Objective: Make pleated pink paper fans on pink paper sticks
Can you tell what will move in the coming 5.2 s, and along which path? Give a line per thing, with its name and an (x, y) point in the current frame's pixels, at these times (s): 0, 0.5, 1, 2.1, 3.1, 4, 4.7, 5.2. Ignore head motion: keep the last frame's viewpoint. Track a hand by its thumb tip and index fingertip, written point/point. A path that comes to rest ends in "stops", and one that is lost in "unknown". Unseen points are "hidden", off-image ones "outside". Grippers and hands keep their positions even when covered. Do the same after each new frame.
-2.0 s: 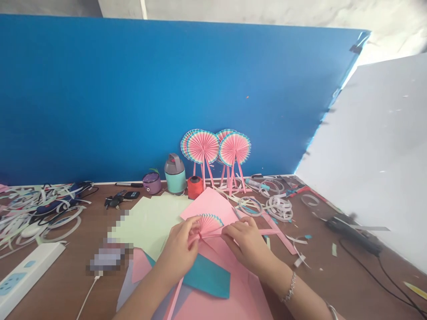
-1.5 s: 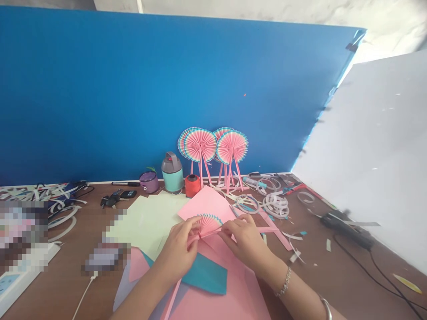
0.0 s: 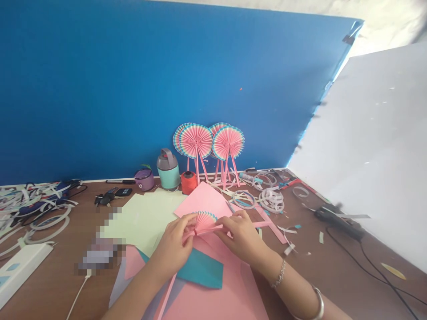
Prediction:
pleated pink paper fan with blue rim: (204, 222) (204, 223) (204, 224) (202, 220) (202, 225) (199, 219) (200, 205) (192, 202)
left hand: (188, 236)/(198, 217) (188, 237)/(199, 221) (190, 238)/(200, 226) (189, 237)/(205, 235) (195, 236)/(202, 239) (191, 228)/(197, 229) (206, 231)/(205, 226) (202, 230)/(201, 226)
right hand: (219, 227)/(217, 227) (218, 226)/(218, 229) (218, 226)/(220, 230) (224, 226)/(220, 233) (219, 231)/(216, 239) (220, 226)/(217, 233) (228, 218)/(222, 218) (221, 234)/(211, 225)

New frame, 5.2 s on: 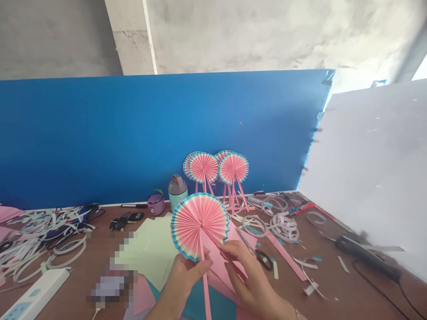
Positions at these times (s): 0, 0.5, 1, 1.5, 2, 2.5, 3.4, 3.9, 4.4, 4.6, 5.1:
pleated pink paper fan with blue rim: (201, 228) (211, 237) (218, 249) (204, 245) (176, 234) (177, 226) (219, 239) (220, 241) (217, 239) (215, 237) (211, 236)
left hand: (212, 259)/(210, 254) (224, 281)/(217, 272) (236, 304)/(227, 279) (228, 286)/(221, 272) (203, 253)/(202, 244) (197, 245)/(209, 267) (210, 265)/(212, 266) (203, 251)/(203, 265) (201, 248)/(201, 261) (199, 247)/(199, 261) (195, 243)/(195, 258)
right hand: (231, 264)/(220, 253) (228, 257)/(236, 245) (230, 247)/(236, 236) (234, 257)/(231, 248) (221, 279)/(217, 245) (216, 287)/(205, 265) (235, 226)/(222, 206) (241, 226)/(226, 224) (231, 230)/(226, 232) (224, 235)/(221, 236) (230, 233)/(219, 234)

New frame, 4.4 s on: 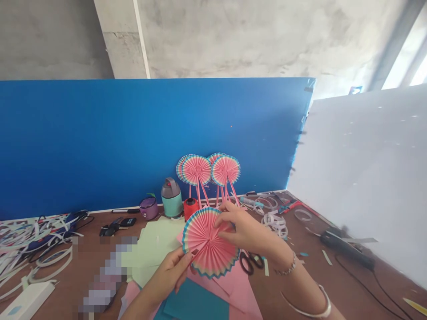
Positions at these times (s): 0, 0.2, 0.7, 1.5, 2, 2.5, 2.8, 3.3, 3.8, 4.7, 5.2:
pleated pink paper fan with blue rim: (210, 241) (208, 239) (205, 238) (206, 240) (203, 234) (203, 236) (204, 237) (193, 223) (183, 215) (167, 217) (178, 219)
left hand: (194, 250)/(194, 264) (192, 250)/(193, 264) (188, 246)/(189, 261) (190, 247)/(192, 261) (186, 244)/(184, 261) (186, 244)/(185, 260) (186, 244)/(185, 259) (180, 238)/(184, 249) (183, 241)/(185, 245) (182, 244)/(188, 236) (185, 247)/(185, 247)
right hand: (223, 231)/(218, 234) (217, 237)/(214, 238) (223, 235)/(212, 236) (212, 231)/(211, 235) (218, 223)/(215, 230) (222, 223)/(218, 232) (222, 218)/(221, 227) (234, 203)/(235, 210) (198, 234)/(199, 239) (182, 254)/(181, 266) (195, 234)/(188, 237)

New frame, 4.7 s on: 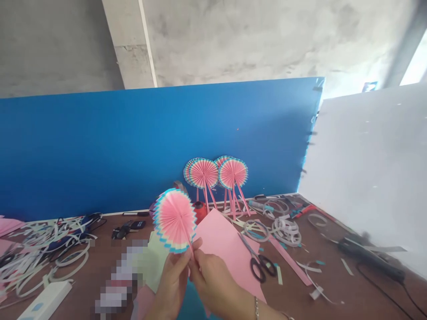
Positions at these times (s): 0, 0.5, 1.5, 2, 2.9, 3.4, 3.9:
pleated pink paper fan with blue rim: (175, 220) (186, 222) (208, 227) (204, 224) (204, 219) (207, 216) (188, 207)
left hand: (191, 247)/(197, 240) (194, 251)/(194, 251) (204, 258)/(202, 247) (204, 254)/(202, 244) (203, 252)/(203, 255) (202, 252)/(205, 256) (194, 248)/(198, 254)
right hand: (191, 258)/(190, 270) (204, 238)/(197, 241) (209, 229)/(215, 243) (204, 232)/(201, 238) (204, 234)/(203, 239) (205, 234)/(204, 244) (195, 250)/(193, 252)

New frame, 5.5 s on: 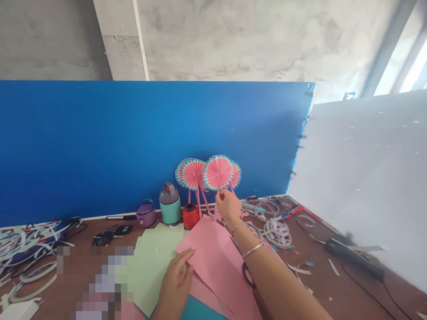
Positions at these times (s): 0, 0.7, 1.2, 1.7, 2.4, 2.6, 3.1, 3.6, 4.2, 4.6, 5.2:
pink paper sheet: (216, 260) (216, 260) (213, 264) (212, 265) (214, 267) (213, 269) (213, 267) (218, 272) (222, 275) (233, 256) (236, 243)
stack of pink paper sheets: hidden (216, 298) hidden hidden hidden hidden hidden hidden (175, 271) (177, 269) (178, 275)
black-handled scissors: (248, 274) (248, 274) (248, 274) (248, 274) (248, 274) (248, 274) (235, 249) (261, 241) (280, 246) stops
left hand: (189, 269)/(195, 251) (187, 273)/(198, 256) (179, 278)/(196, 263) (181, 280)/(197, 266) (180, 279)/(197, 265) (177, 274)/(190, 253) (183, 266)/(184, 249) (181, 266)/(181, 253) (205, 296)/(206, 264) outside/(213, 276) (203, 278)/(205, 270)
right hand: (221, 194)/(219, 198) (221, 196)/(220, 200) (218, 198)/(219, 201) (215, 199)/(214, 201) (212, 200)/(217, 204) (217, 208)/(218, 211) (242, 275)/(231, 264) (266, 260)/(256, 256) (249, 271)/(241, 258) (253, 238)/(253, 245) (268, 237)/(265, 236)

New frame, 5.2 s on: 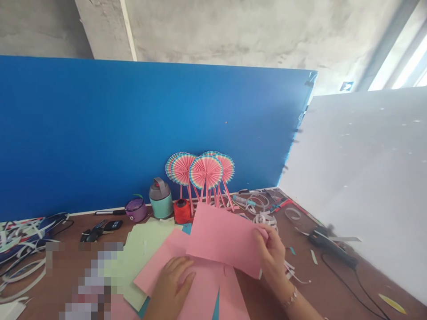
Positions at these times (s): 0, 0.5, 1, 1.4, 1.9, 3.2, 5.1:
pink paper sheet: (225, 238) (206, 263) (207, 259) (209, 272) stops
white tape roll: (241, 224) (241, 224) (241, 224) (241, 224) (241, 224) (241, 224) (269, 215)
left hand: (192, 272)/(195, 263) (178, 254)/(174, 240) (187, 272)/(191, 251) (198, 305)/(202, 270) (199, 305)/(203, 272) (201, 305)/(207, 289) (175, 264)/(164, 246)
right hand: (257, 233)/(253, 231) outside/(195, 315) (207, 309)/(194, 293) (240, 242)/(233, 241) (230, 252)/(225, 254) (262, 227)/(261, 229) (275, 217)/(271, 214)

